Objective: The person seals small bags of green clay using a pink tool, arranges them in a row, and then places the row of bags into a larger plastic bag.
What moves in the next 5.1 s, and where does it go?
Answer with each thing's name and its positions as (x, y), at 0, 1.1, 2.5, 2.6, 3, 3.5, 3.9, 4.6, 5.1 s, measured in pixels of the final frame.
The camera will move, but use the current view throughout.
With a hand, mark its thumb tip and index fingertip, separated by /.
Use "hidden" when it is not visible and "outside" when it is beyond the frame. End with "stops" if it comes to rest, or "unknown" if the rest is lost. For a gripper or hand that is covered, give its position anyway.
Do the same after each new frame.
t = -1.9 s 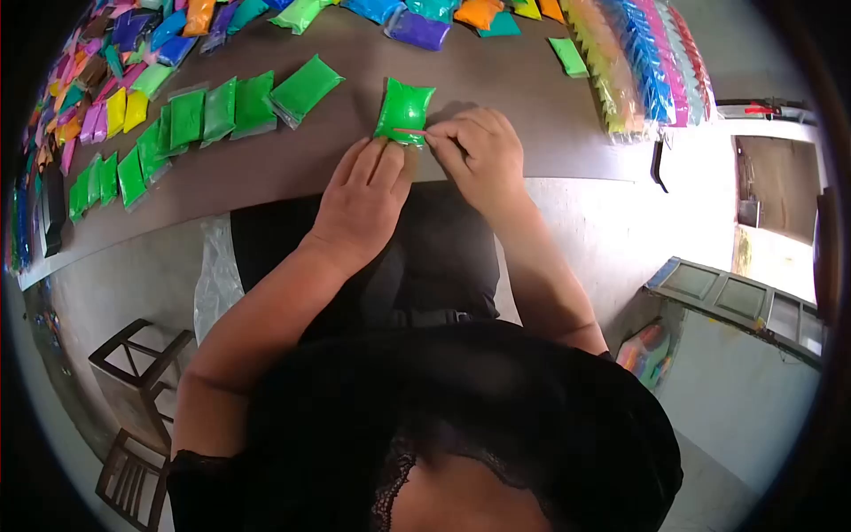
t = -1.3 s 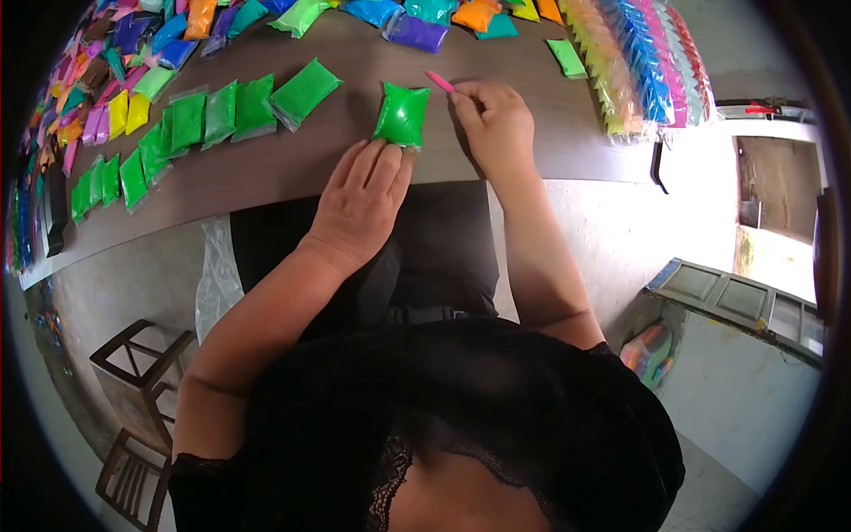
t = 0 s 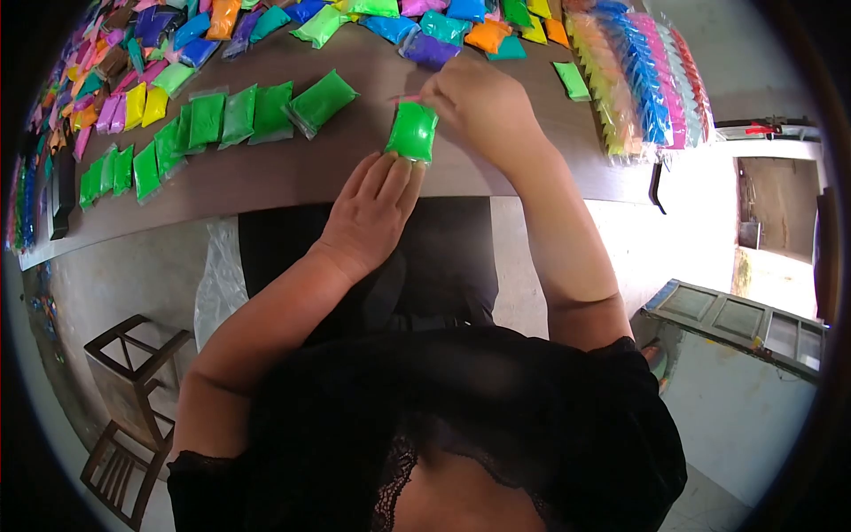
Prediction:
small bag of green clay: (414, 132) (414, 131) (412, 135) (412, 135) (408, 127) (407, 127) (405, 128) (431, 71) (441, 65)
pink plastic tool: (412, 98) (443, 91) (482, 101) (480, 100) (480, 102) (415, 120) (412, 123) (470, 59) (492, 63)
left hand: (401, 195)/(420, 160) (405, 192)/(422, 164) (380, 138)/(384, 108) (386, 167)/(392, 129) (412, 211)/(419, 155) (409, 202)/(424, 171) (407, 208)/(426, 176) (431, 104)/(421, 74) (452, 80)/(431, 40)
right hand: (428, 97)/(433, 94) (459, 102)/(462, 101) (490, 115)/(496, 115) (489, 116)/(492, 114) (488, 116)/(491, 114) (429, 135)/(433, 132) (429, 140)/(430, 132) (438, 79)/(435, 78) (461, 80)/(460, 75)

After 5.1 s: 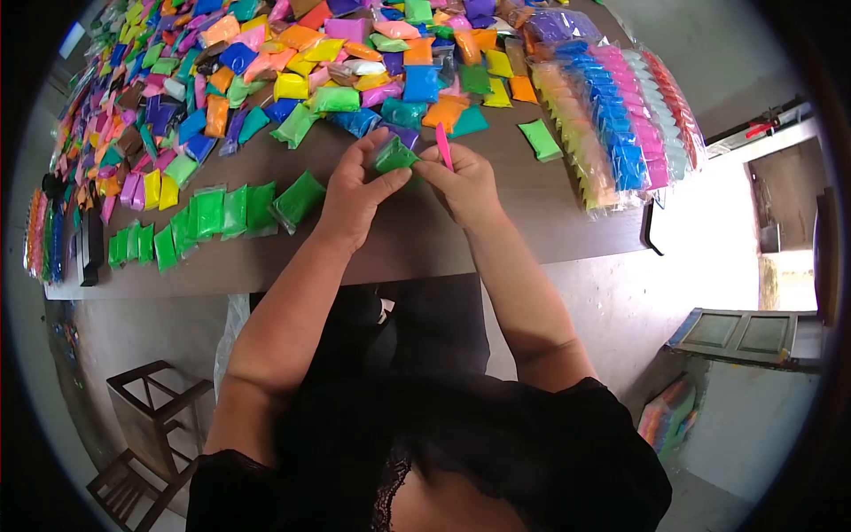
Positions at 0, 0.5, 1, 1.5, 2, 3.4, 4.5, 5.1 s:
small bag of green clay: (395, 157) (399, 160) (394, 168) (404, 178) (401, 166) (398, 163) (411, 177) (406, 180)
pink plastic tool: (444, 145) (433, 152) (425, 152) (428, 152) (433, 152) (436, 153) (440, 154) (430, 152)
left hand: (404, 172)/(385, 133) (398, 167)/(389, 139) (391, 168)/(378, 140) (401, 180)/(390, 143) (391, 173)/(378, 134) (395, 174)/(386, 144) (401, 173)/(407, 161) (400, 173)/(404, 161)

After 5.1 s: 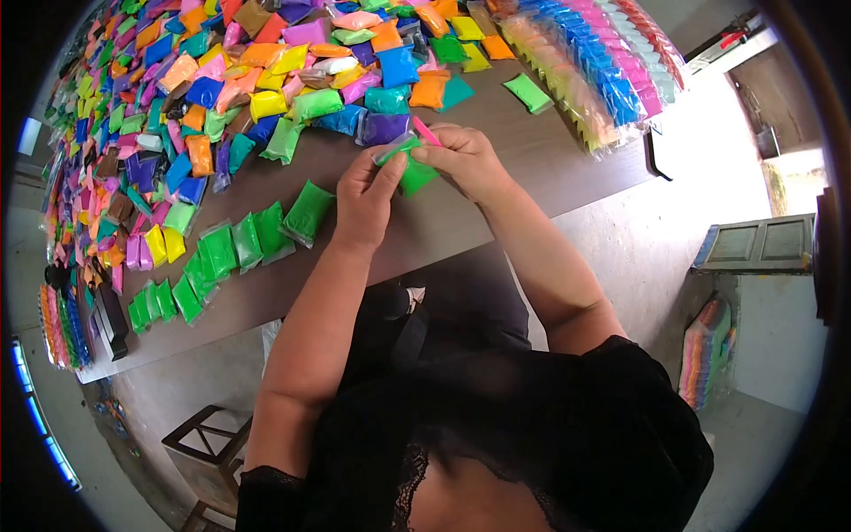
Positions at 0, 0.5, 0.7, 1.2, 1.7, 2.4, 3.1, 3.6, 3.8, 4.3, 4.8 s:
small bag of green clay: (410, 165) (415, 164) (399, 157) (395, 154) (392, 153) (408, 159) (413, 162) (405, 152) (401, 156) (398, 152) (408, 160)
left hand: (402, 159)/(403, 147) (409, 162)/(408, 154) (390, 152)/(391, 144) (382, 154)/(380, 141) (395, 161)/(375, 137) (399, 160)/(388, 138) (409, 168)/(413, 160) (393, 160)/(393, 146) (398, 163)/(394, 150) (402, 162)/(398, 142) (401, 163)/(405, 148)

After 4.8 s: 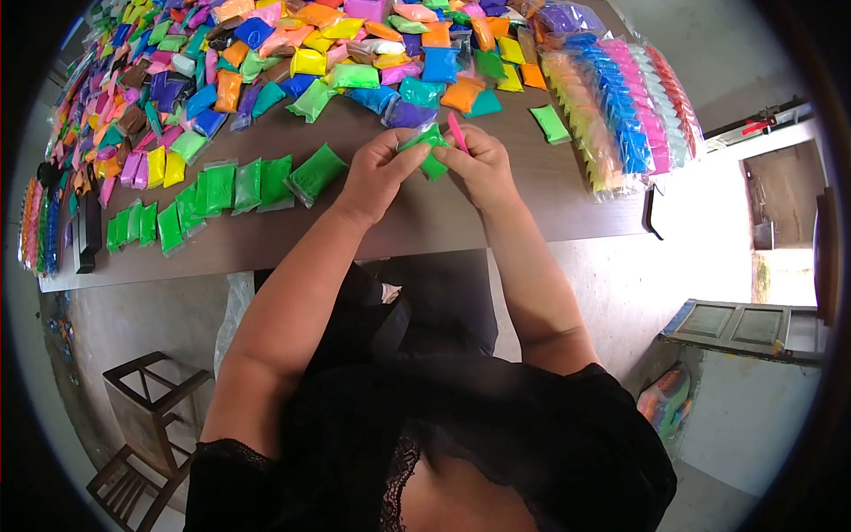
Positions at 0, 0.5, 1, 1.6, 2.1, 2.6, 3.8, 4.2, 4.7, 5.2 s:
small bag of green clay: (428, 150) (432, 154) (429, 152) (418, 139) (420, 145) (426, 169) (424, 144) (428, 162) (416, 135) (432, 152)
left hand: (423, 150)/(429, 139) (428, 156)/(434, 146) (427, 155)/(430, 143) (423, 145)/(414, 121) (424, 149)/(428, 134) (435, 160)/(436, 146) (422, 142)/(427, 136) (428, 159)/(425, 145) (413, 145)/(411, 134) (425, 155)/(425, 151)

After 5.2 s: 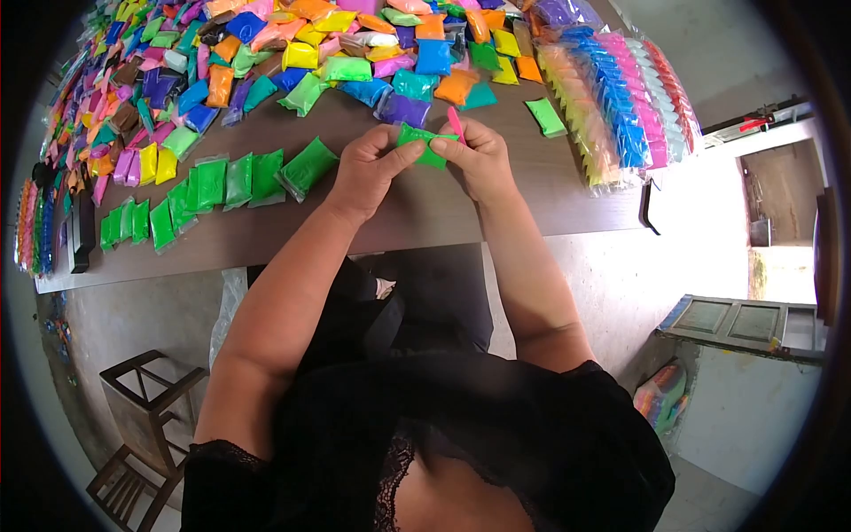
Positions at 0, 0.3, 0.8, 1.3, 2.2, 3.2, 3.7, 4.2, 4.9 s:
pink plastic tool: (455, 124) (455, 117) (447, 125) (449, 123) (458, 130) (437, 129) (444, 127) (447, 124) (451, 125)
left hand: (418, 148)/(418, 143) (417, 145)/(420, 140) (416, 149)/(417, 147) (412, 143)/(414, 138) (401, 129)/(404, 109) (410, 137)/(411, 127) (412, 141)/(419, 132) (422, 151)/(427, 133) (401, 124)/(415, 142)

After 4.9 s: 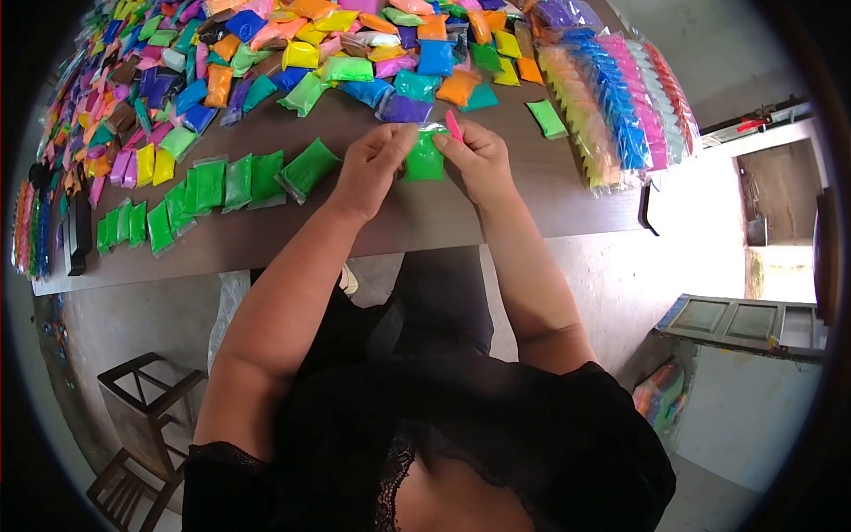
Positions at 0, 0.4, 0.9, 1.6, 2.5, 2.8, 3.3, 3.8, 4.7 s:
small bag of green clay: (424, 153) (423, 147) (423, 132) (417, 148) (406, 133) (405, 134) (415, 161) (418, 176) (421, 200)
pink plastic tool: (453, 126) (454, 123) (469, 116) (453, 124) (451, 124) (441, 130) (475, 99) (469, 96) (474, 175)
left hand: (404, 125)/(418, 143) (419, 142)/(428, 135) (424, 154)/(424, 126) (411, 140)/(416, 128) (406, 138)/(397, 111) (377, 118)/(392, 107) (416, 176)/(415, 123) (441, 248)/(438, 178) (412, 232)/(419, 197)
right hand: (435, 139)/(437, 146) (439, 133)/(438, 143) (446, 132)/(445, 133) (444, 139)/(443, 140) (437, 136)/(440, 144) (428, 145)/(434, 155) (470, 107)/(447, 120) (468, 104)/(446, 117) (478, 189)/(474, 184)

